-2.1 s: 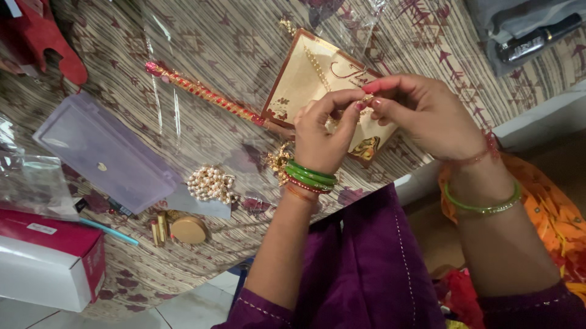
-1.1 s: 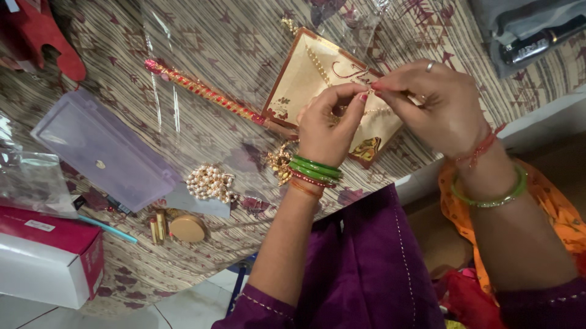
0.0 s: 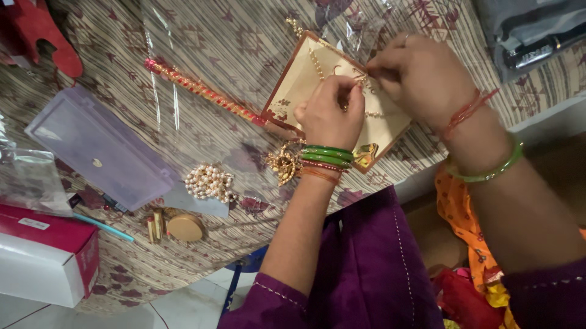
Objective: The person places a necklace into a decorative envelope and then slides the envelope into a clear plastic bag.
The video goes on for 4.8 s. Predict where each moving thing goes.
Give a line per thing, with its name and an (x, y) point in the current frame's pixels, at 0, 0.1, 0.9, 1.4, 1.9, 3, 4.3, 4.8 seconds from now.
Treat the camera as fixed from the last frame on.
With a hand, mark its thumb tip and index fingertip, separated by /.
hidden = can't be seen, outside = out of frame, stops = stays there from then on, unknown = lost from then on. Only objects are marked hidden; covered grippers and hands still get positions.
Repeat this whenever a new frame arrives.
cream decorative envelope card with brown border: (336, 101) (336, 101) (336, 101) (336, 101) (336, 101) (346, 95) (346, 92) (337, 110)
gold necklace with pendant: (350, 102) (349, 101) (343, 101) (350, 100) (363, 100) (367, 102) (359, 117) (345, 129)
left hand: (358, 88)/(354, 86) (357, 87)/(352, 87) (357, 90)/(350, 88) (364, 84)/(359, 76) (358, 86)/(363, 58) (364, 89)/(370, 58) (363, 100)/(359, 90) (313, 145)/(288, 126)
right hand: (377, 74)/(373, 66) (376, 76)/(374, 68) (371, 90)/(359, 79) (378, 74)/(379, 68) (376, 74)/(375, 61) (383, 82)/(385, 67) (379, 87)/(374, 66) (382, 108)/(377, 93)

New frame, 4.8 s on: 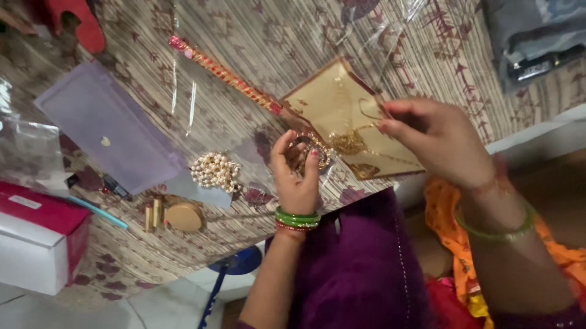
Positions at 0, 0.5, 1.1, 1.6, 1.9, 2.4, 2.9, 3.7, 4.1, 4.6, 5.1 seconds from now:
cream decorative envelope card with brown border: (353, 123) (356, 264) outside outside outside outside outside outside outside outside outside
gold necklace with pendant: (349, 142) (354, 261) outside outside outside outside outside outside outside outside outside
left hand: (314, 154)/(292, 132) (346, 207)/(354, 183) outside outside outside outside outside outside outside outside outside
right hand: (386, 126)/(382, 111) (425, 285)/(425, 258) outside unknown

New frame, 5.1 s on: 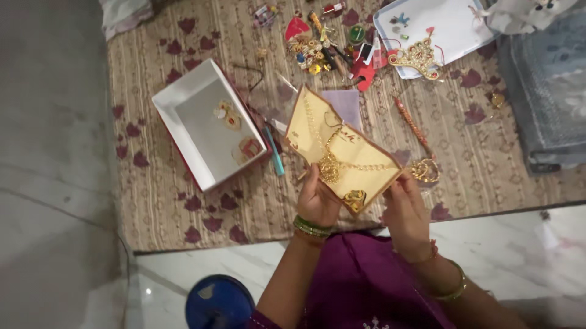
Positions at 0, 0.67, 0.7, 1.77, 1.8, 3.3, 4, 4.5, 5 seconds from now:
cream decorative envelope card with brown border: (341, 154) (332, 159) (333, 160) (537, 205) (536, 206) (486, 173) (481, 177) stops
gold necklace with pendant: (330, 167) (321, 176) (322, 177) hidden hidden (470, 170) (457, 169) stops
left hand: (311, 164)/(329, 144) (312, 161)/(327, 145) (313, 163)/(328, 146) (448, 176)/(462, 193) (450, 177)/(463, 193) (442, 177)/(441, 174) (446, 187)/(445, 185) (450, 187)/(450, 184) (451, 185)/(454, 182)
right hand: (394, 183)/(386, 163) (368, 170)/(375, 144) (369, 168)/(379, 138) (539, 228)/(551, 227) (539, 228)/(552, 227) (484, 195)/(486, 196) (471, 188)/(472, 189) (470, 189)/(468, 184) (469, 188)/(468, 183)

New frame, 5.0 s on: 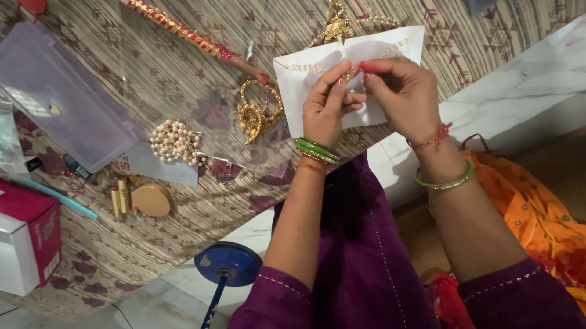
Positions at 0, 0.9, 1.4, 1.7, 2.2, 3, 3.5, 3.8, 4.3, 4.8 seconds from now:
cream decorative envelope card with brown border: (350, 80) (350, 80) (350, 80) (350, 80) (350, 80) (350, 80) (350, 80) (350, 80) (364, 80) (375, 102)
gold necklace with pendant: (337, 27) (339, 26) (341, 28) (339, 29) (341, 32) (341, 34) (346, 31) (347, 31) (356, 25) (374, 96)
left hand: (339, 81)/(346, 64) (342, 89)/(328, 59) (346, 87)/(340, 69) (349, 73)/(345, 64) (353, 78)/(350, 71) (355, 82)/(353, 75) (355, 82)/(353, 76) (353, 84)/(356, 67) (310, 87)/(279, 60) (300, 105)/(290, 92)
right hand: (369, 77)/(364, 65) (363, 73)/(367, 66) (365, 72)/(368, 67) (373, 71)/(363, 66) (373, 68)/(381, 58) (371, 80)/(376, 69) (370, 83)/(375, 71) (377, 79)/(378, 64) (429, 54)/(456, 21) (445, 95)/(462, 60)

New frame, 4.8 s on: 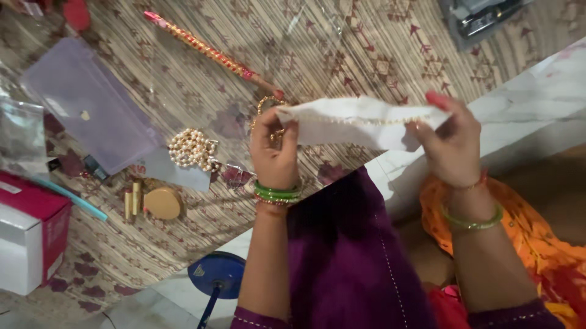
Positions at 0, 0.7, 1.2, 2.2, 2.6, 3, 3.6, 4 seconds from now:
cream decorative envelope card with brown border: (359, 123) outside hidden hidden hidden hidden hidden hidden
gold necklace with pendant: (357, 120) outside hidden hidden hidden hidden hidden hidden
left hand: (294, 124)/(287, 113) outside unknown
right hand: (415, 122)/(427, 94) outside unknown

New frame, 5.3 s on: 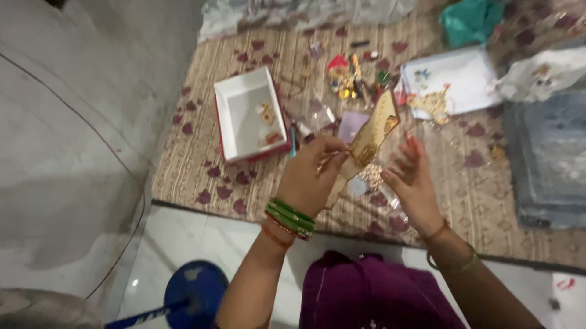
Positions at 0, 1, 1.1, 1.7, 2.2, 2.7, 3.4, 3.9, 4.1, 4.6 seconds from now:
cream decorative envelope card with brown border: (364, 148) (349, 107) (350, 104) (337, 87) (343, 103) (350, 108) (342, 133) (335, 134) (336, 133) (332, 129)
gold necklace with pendant: (366, 154) (356, 107) (357, 103) (343, 86) (347, 104) (355, 108) (346, 133) (338, 133) (338, 132) (335, 127)
clear plastic bag: (311, 116) (311, 116) (311, 116) (311, 116) (311, 116) (311, 116) (313, 90) (318, 88) (317, 89) (322, 79)
left hand: (343, 154)/(343, 147) (333, 112)/(332, 113) (336, 103)/(336, 104) (320, 83)/(329, 89) (327, 93)/(333, 103) (325, 101)/(313, 94) (321, 116)/(321, 115) (321, 119)/(319, 104) (317, 119)/(318, 108) (317, 104)/(316, 102)
right hand: (381, 173)/(407, 135) (367, 108)/(337, 107) (362, 109)/(341, 108) (348, 87)/(336, 88) (352, 113)/(343, 109) (358, 110)/(349, 107) (348, 131)/(344, 133) (339, 131)/(337, 135) (339, 130)/(336, 134) (338, 125)/(334, 131)

